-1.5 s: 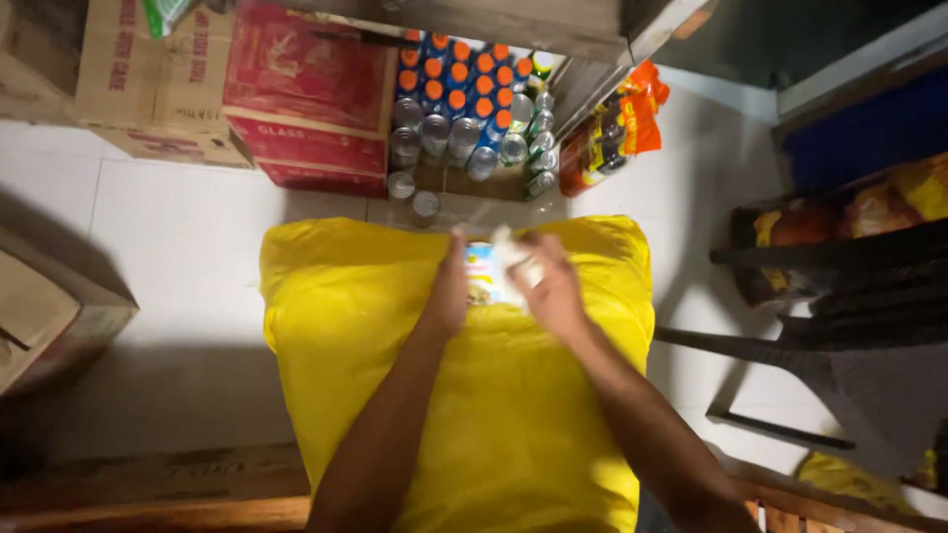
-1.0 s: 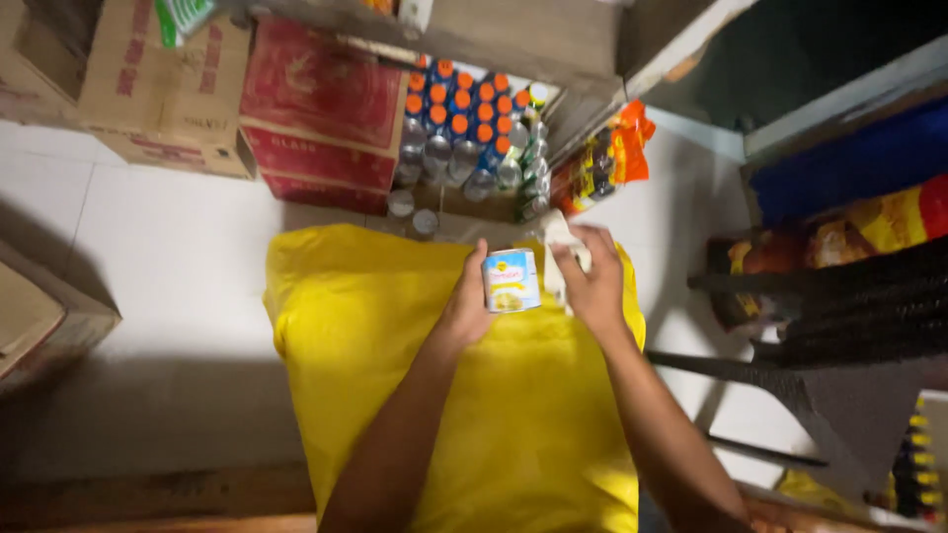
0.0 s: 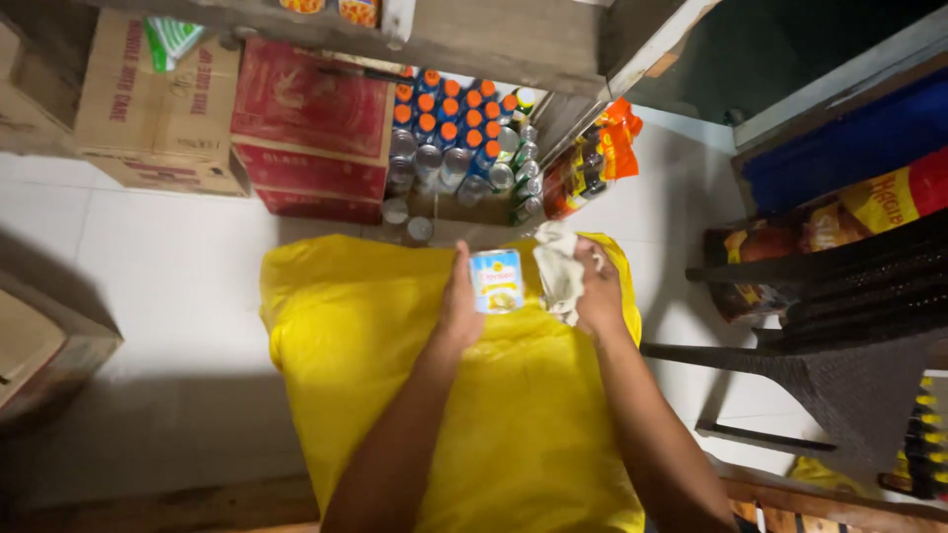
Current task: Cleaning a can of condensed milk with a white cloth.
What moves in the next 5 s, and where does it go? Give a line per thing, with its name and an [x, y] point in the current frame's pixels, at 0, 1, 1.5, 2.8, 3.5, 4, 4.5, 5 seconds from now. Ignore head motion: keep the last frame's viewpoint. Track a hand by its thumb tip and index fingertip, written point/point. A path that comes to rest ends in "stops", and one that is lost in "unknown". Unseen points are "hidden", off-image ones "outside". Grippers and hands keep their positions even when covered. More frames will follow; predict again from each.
blue and white condensed milk can: [496, 281] [474, 288] [466, 276] [466, 265] [499, 277] [495, 281] [476, 268] [485, 272]
white cloth: [558, 272] [560, 282] [537, 277] [566, 269] [528, 290] [510, 320] [519, 344] [495, 313]
left hand: [460, 239]/[489, 260] [439, 241]/[494, 244] [425, 236]/[482, 241] [428, 227]/[472, 233] [481, 238]/[489, 249] [473, 248]/[481, 255] [443, 228]/[477, 243] [466, 240]/[482, 259]
right hand: [584, 247]/[576, 242] [573, 291]/[593, 248] [583, 312]/[571, 273] [581, 283]/[586, 272] [521, 287]/[538, 263] [505, 325]/[492, 301] [511, 342]/[503, 315] [494, 321]/[495, 316]

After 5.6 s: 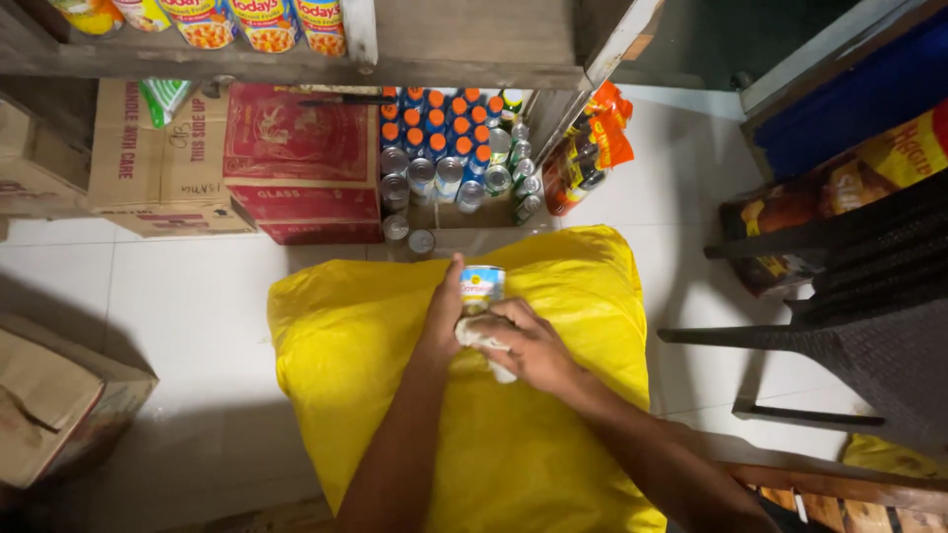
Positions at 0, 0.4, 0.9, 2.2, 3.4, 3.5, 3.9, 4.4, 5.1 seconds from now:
blue and white condensed milk can: [483, 289] [479, 288] [484, 282] [480, 294] [485, 296] [485, 304] [479, 288] [486, 295] [503, 291]
white cloth: [486, 343] [494, 324] [519, 302] [509, 315] [498, 337] [514, 317] [520, 312] [491, 332] [507, 338]
left hand: [455, 257]/[476, 278] [455, 253]/[477, 270] [466, 264]/[490, 262] [455, 263]/[468, 269] [458, 262]/[471, 278] [477, 266]/[485, 274] [456, 255]/[471, 265] [467, 262]/[487, 271] [489, 267]/[494, 269]
right hand: [478, 345]/[468, 329] [485, 326]/[480, 307] [508, 292]/[510, 270] [499, 310]/[496, 285] [488, 340]/[475, 329] [498, 316]/[492, 294] [506, 303]/[509, 283] [478, 336]/[471, 321] [492, 341]/[490, 317]

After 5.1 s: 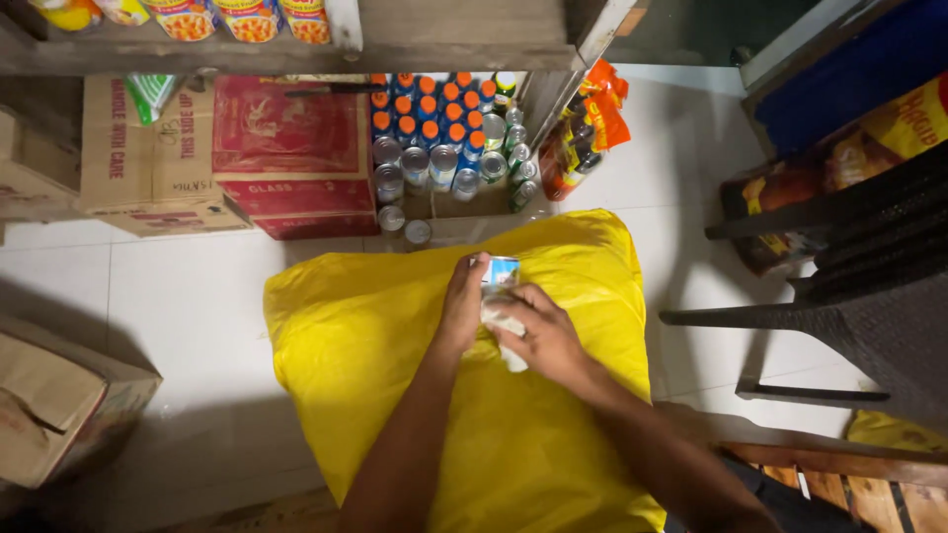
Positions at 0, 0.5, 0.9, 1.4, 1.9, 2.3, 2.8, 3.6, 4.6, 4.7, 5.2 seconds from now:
blue and white condensed milk can: [499, 278] [490, 287] [485, 279] [476, 270] [479, 279] [481, 289] [484, 279] [482, 287] [485, 294] [495, 295] [480, 291]
white cloth: [504, 326] [522, 310] [528, 293] [486, 307] [504, 291] [503, 288] [505, 314] [506, 270] [511, 303] [532, 270] [518, 287]
left hand: [483, 255]/[490, 257] [474, 254]/[483, 260] [478, 252]/[477, 259] [453, 245]/[467, 256] [457, 249]/[474, 258] [465, 255]/[483, 263] [454, 250]/[472, 259] [455, 258]/[481, 263] [465, 252]/[482, 264] [470, 257]/[489, 268] [465, 255]/[480, 265]
right hand: [489, 330]/[486, 305] [509, 303]/[511, 281] [524, 274]/[526, 261] [471, 306]/[471, 286] [498, 279]/[506, 271] [492, 277]/[498, 266] [491, 314]/[486, 287] [497, 262]/[501, 241] [500, 298]/[503, 278] [525, 260]/[530, 237] [508, 281]/[506, 261]

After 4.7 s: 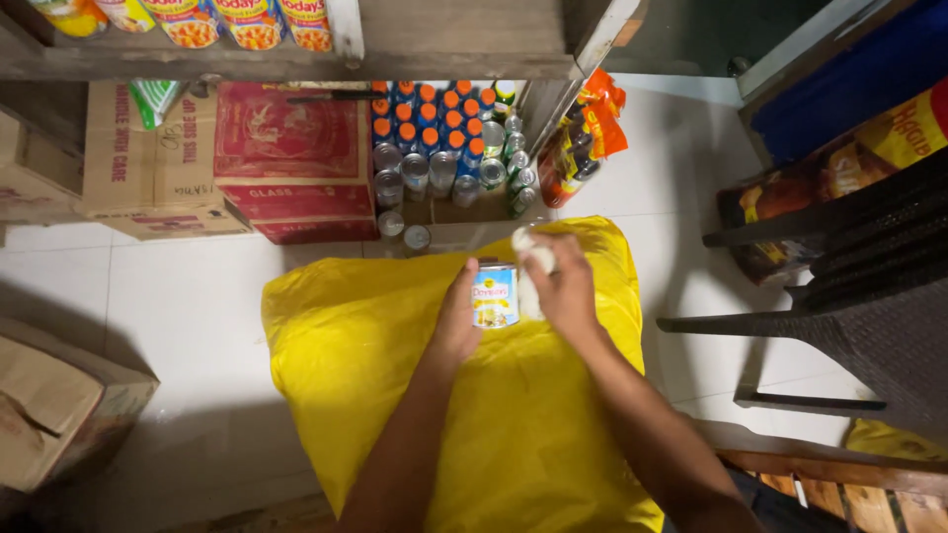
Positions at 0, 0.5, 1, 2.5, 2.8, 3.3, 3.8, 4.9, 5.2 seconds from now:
white cloth: [532, 271] [517, 287] [523, 271] [521, 285] [513, 322] [503, 329] [520, 366] [509, 325] [513, 313]
right hand: [524, 261]/[530, 238] [508, 282]/[505, 262] [518, 268]/[520, 248] [513, 275]/[511, 258] [498, 309]/[493, 299] [492, 326]/[488, 313] [497, 366]/[487, 351] [499, 319]/[496, 281] [498, 314]/[491, 294]

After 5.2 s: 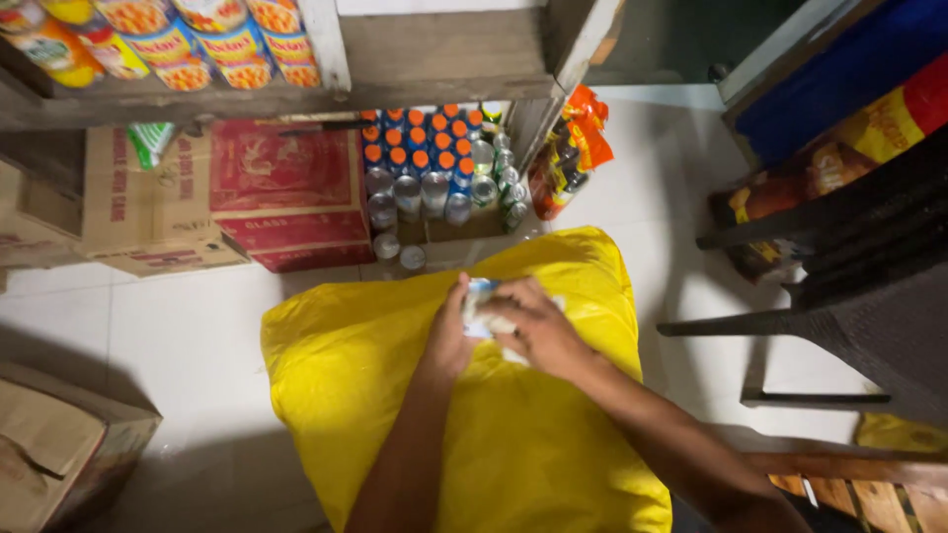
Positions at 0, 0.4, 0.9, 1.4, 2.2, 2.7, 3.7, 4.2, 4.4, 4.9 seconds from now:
blue and white condensed milk can: [478, 306] [474, 299] [474, 298] [474, 298] [491, 310] [478, 307] [477, 307] [473, 303] [465, 300] [443, 284]
white cloth: [505, 329] [540, 317] [494, 341] [513, 357] [529, 283] [510, 327] [540, 302] [512, 317] [490, 337] [512, 340]
left hand: [462, 273]/[480, 284] [445, 273]/[462, 281] [448, 276]/[470, 284] [458, 274]/[471, 282] [470, 282]/[489, 288] [458, 281]/[477, 285] [451, 284]/[465, 286] [449, 279]/[464, 282] [440, 276]/[455, 281] [408, 266]/[441, 263]
right hand: [490, 330]/[482, 311] [541, 297]/[546, 273] [490, 329]/[485, 308] [502, 343]/[498, 317] [525, 275]/[533, 250] [503, 328]/[496, 292] [552, 284]/[538, 278] [504, 307]/[510, 282] [491, 336]/[479, 307] [507, 341]/[503, 304]

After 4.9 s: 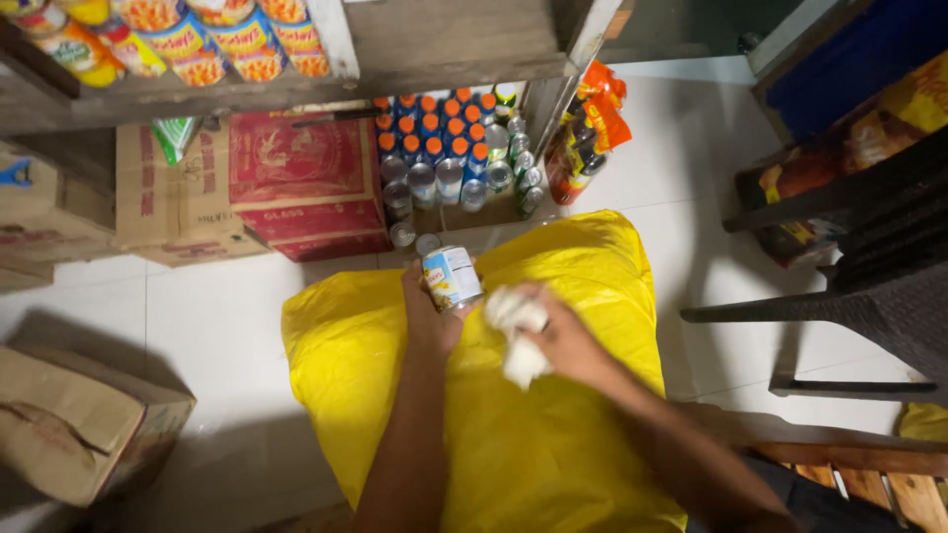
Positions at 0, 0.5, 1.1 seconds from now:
blue and white condensed milk can: [450, 277] [468, 295] [505, 303]
white cloth: [518, 333] [496, 317] [530, 316]
left hand: [414, 260]/[448, 256] [445, 270]/[472, 266] [502, 296]/[487, 266]
right hand: [514, 334]/[509, 296] [489, 307]/[487, 285] [530, 297]/[516, 275]

